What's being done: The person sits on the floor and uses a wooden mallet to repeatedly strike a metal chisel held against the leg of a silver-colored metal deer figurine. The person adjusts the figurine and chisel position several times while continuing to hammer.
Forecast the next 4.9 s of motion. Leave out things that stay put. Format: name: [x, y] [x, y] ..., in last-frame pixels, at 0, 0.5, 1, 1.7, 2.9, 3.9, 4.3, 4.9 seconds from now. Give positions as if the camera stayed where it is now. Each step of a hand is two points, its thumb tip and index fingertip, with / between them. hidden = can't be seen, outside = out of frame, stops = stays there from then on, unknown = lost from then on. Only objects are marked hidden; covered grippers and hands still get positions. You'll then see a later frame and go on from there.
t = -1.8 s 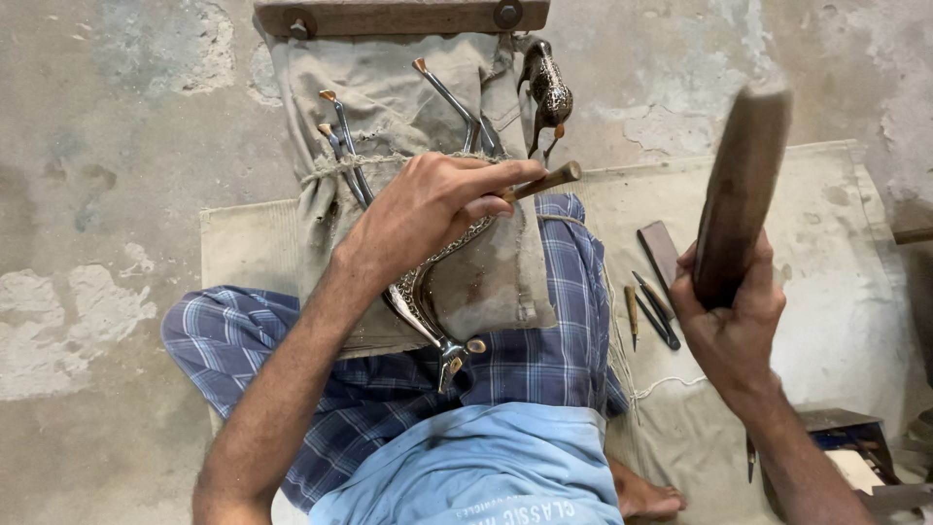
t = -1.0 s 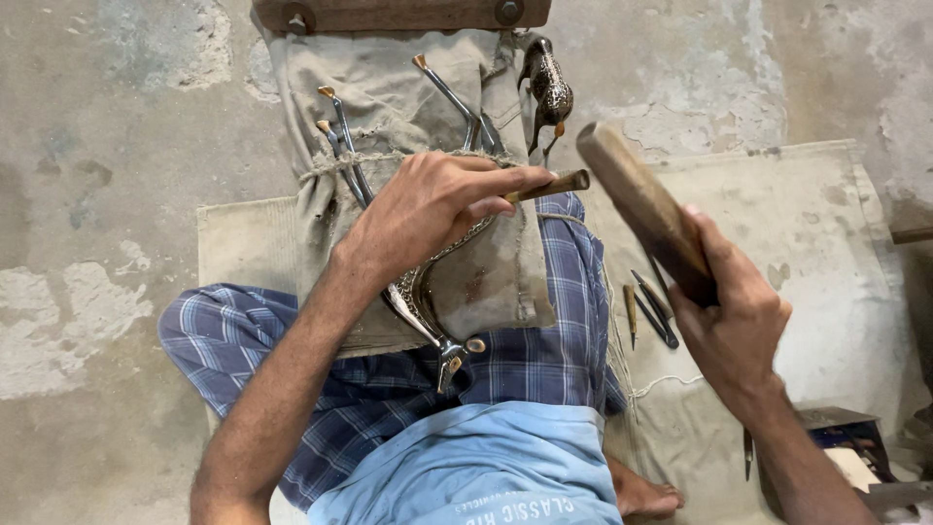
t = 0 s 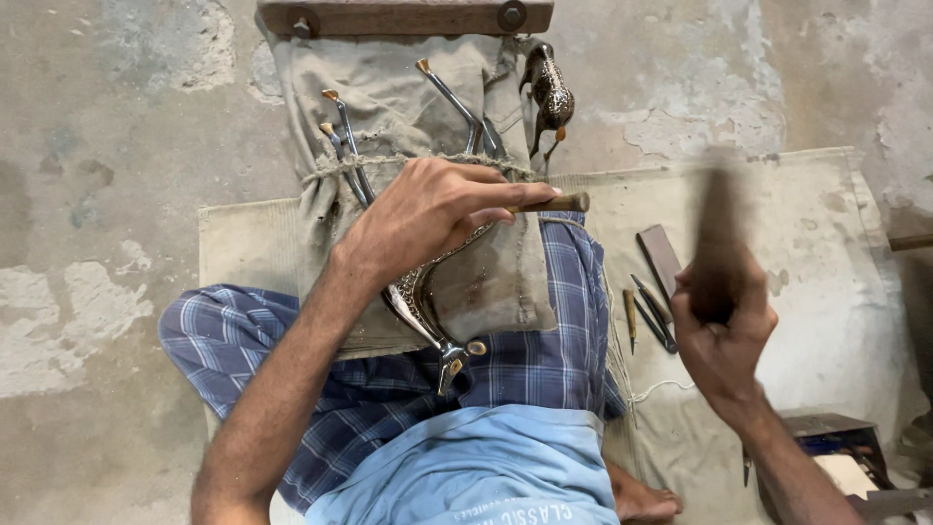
wooden mallet stick: [717, 255] [658, 239] [637, 171] [617, 83] [607, 52] [620, 87] [601, 52] [629, 105]
small metal chisel: [544, 204] [506, 176] [437, 170] [437, 180] [423, 172] [431, 174] [428, 166] [429, 181]
left hand: [509, 222]/[553, 194] [497, 193]/[525, 162] [465, 198]/[431, 157] [456, 199]/[431, 164] [453, 194]/[420, 164] [451, 192]/[417, 150] [454, 195]/[418, 152] [449, 205]/[414, 159]
right hand: [687, 281]/[725, 237] [680, 294]/[690, 226] [668, 216]/[656, 145] [667, 90]/[594, 28] [650, 90]/[569, 5] [642, 86]/[572, 36] [645, 102]/[584, 8] [663, 121]/[601, 46]

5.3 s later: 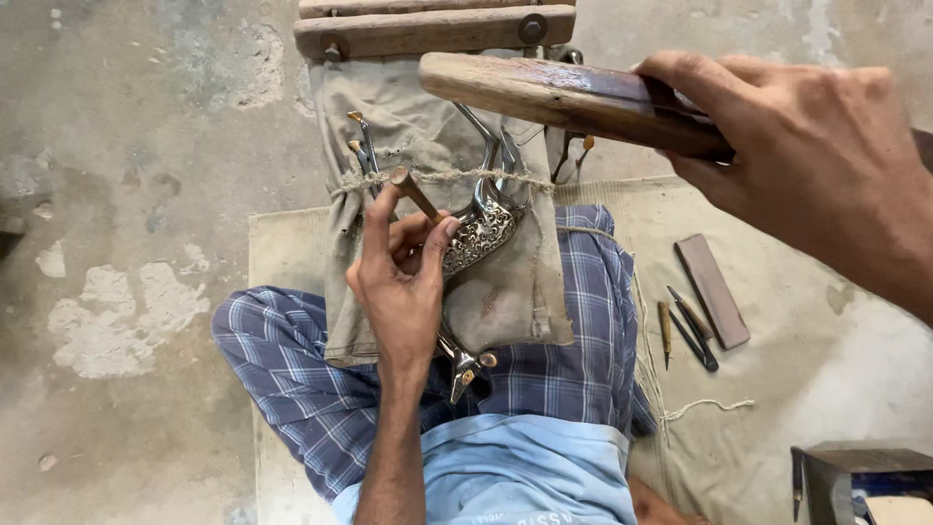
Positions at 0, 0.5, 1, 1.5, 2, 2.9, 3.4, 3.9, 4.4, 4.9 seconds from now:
wooden mallet stick: [671, 120] [623, 114] [635, 96] [613, 84] [614, 81] [622, 87] [606, 72] [599, 90] [658, 162] [613, 110]
small metal chisel: [423, 203] [427, 202] [424, 195] [422, 194] [421, 190] [427, 188] [428, 189] [430, 194] [442, 215] [440, 212]
left hand: [445, 224]/[403, 178] [450, 225]/[415, 182] [450, 220]/[409, 178] [450, 220]/[409, 179] [449, 217]/[407, 175] [453, 218]/[412, 170] [452, 220]/[415, 173] [452, 226]/[415, 178] [460, 236]/[425, 191] [457, 236]/[428, 194]
right hand: [681, 153]/[666, 65] [642, 141]/[587, 71] [639, 99]/[562, 68] [620, 96]/[536, 55] [613, 95]/[553, 42] [633, 108]/[562, 51] [628, 122]/[560, 39] [635, 139]/[574, 50] [652, 171]/[592, 129] [659, 153]/[605, 64]

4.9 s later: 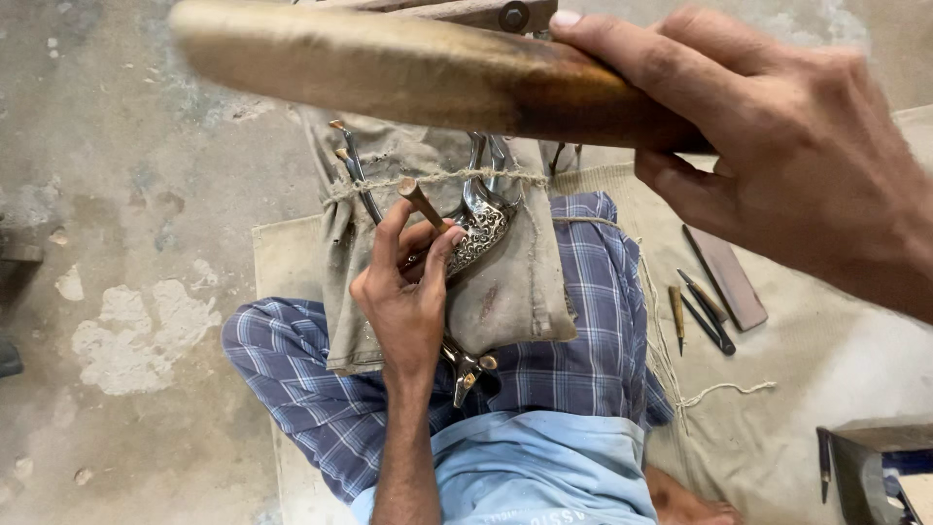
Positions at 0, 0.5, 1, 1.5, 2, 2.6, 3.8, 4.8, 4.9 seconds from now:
wooden mallet stick: [583, 96] [627, 129] [619, 126] [617, 122] [611, 112] [601, 104] [615, 93] [615, 86] [601, 64]
small metal chisel: [430, 213] [422, 217] [420, 212] [418, 209] [420, 207] [424, 204] [421, 202] stops
right hand: [639, 136]/[566, 48] [663, 139]/[568, 87] [636, 125]/[555, 80] [642, 118]/[554, 73] [652, 121]/[549, 57] [644, 141]/[561, 57] [652, 103]/[571, 55] [639, 85]/[540, 54] [632, 89]/[546, 31]

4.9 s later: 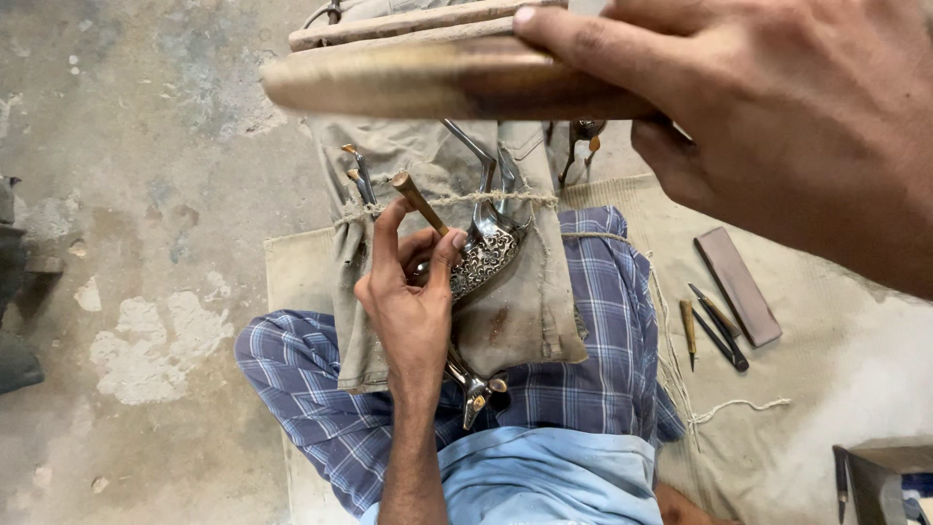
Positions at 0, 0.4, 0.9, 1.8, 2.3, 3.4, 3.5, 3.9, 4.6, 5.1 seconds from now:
wooden mallet stick: [612, 80] [619, 93] [607, 78] [707, 174] [700, 265] [681, 307] [662, 309] [665, 305] [668, 305] [682, 307]
small metal chisel: [427, 210] [428, 207] [430, 204] [422, 187] [576, 212] stops
left hand: [454, 235]/[415, 197] [454, 233]/[412, 190] [456, 237]/[418, 193] [451, 217]/[420, 171] [549, 240]/[587, 188] [543, 220]/[588, 202] [539, 223]/[588, 203] [537, 225]/[589, 196] [537, 231]/[583, 200] [535, 235]/[577, 201]
right hand: [645, 105]/[556, 48] [650, 98]/[564, 68] [658, 113]/[570, 52] [662, 276]/[676, 246] [638, 317]/[648, 302] [619, 336]/[642, 317] [608, 344]/[629, 320] [616, 338]/[638, 313] [618, 345]/[640, 314] [626, 345]/[648, 322]

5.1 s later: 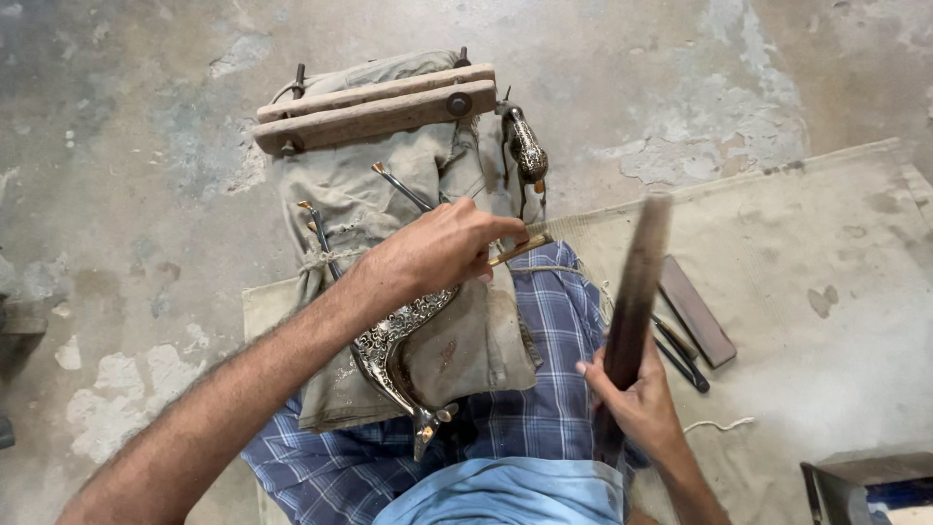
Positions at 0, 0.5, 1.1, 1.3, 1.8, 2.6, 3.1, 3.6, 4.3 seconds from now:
wooden mallet stick: [630, 328] [615, 335] [634, 331] [628, 329] [650, 324] [623, 330] [632, 322] [648, 325] [652, 312]
left hand: [482, 268]/[519, 235] [492, 279]/[523, 242] [495, 282]/[526, 244] [493, 289]/[530, 245] [490, 292]/[523, 251] [486, 287]/[520, 254] [482, 286]/[518, 254] [483, 289]/[517, 250] [478, 281]/[513, 246]
right hand: [581, 368]/[601, 345] [585, 377]/[604, 343] [599, 372]/[620, 334] [601, 370]/[623, 340] [607, 366]/[628, 333] [612, 367]/[630, 335] [612, 369]/[632, 340] [610, 373]/[631, 341] [609, 364]/[629, 329]

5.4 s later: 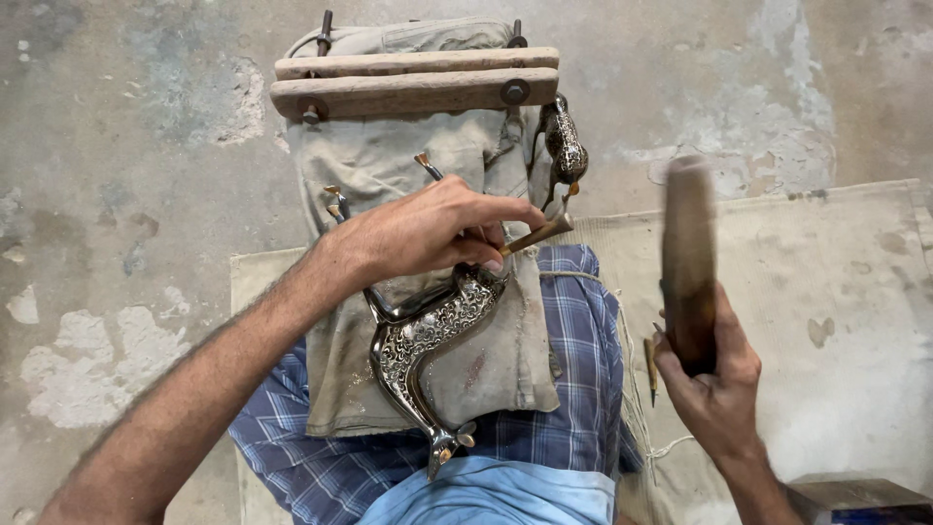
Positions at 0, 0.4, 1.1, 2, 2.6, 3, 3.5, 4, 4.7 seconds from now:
wooden mallet stick: [690, 284] [685, 285] [691, 278] [658, 278] [670, 251] [656, 176] [721, 135] [710, 122] [684, 126]
small metal chisel: [534, 238] [534, 233] [532, 230] [529, 223] [436, 195] [444, 199] [445, 205] [441, 196] [440, 196]
left hand: [500, 265]/[542, 225] [501, 260]/[542, 220] [491, 248]/[534, 216] [487, 241]/[534, 208] [454, 232]/[438, 181] [466, 227]/[433, 179] stops
right hand: [656, 348]/[689, 278] [658, 337]/[696, 271] [668, 335]/[703, 273] [674, 333]/[701, 271] [669, 307]/[699, 236] [673, 216]/[664, 139] [670, 140]/[593, 92] [682, 125]/[606, 86] [692, 149]/[618, 80]

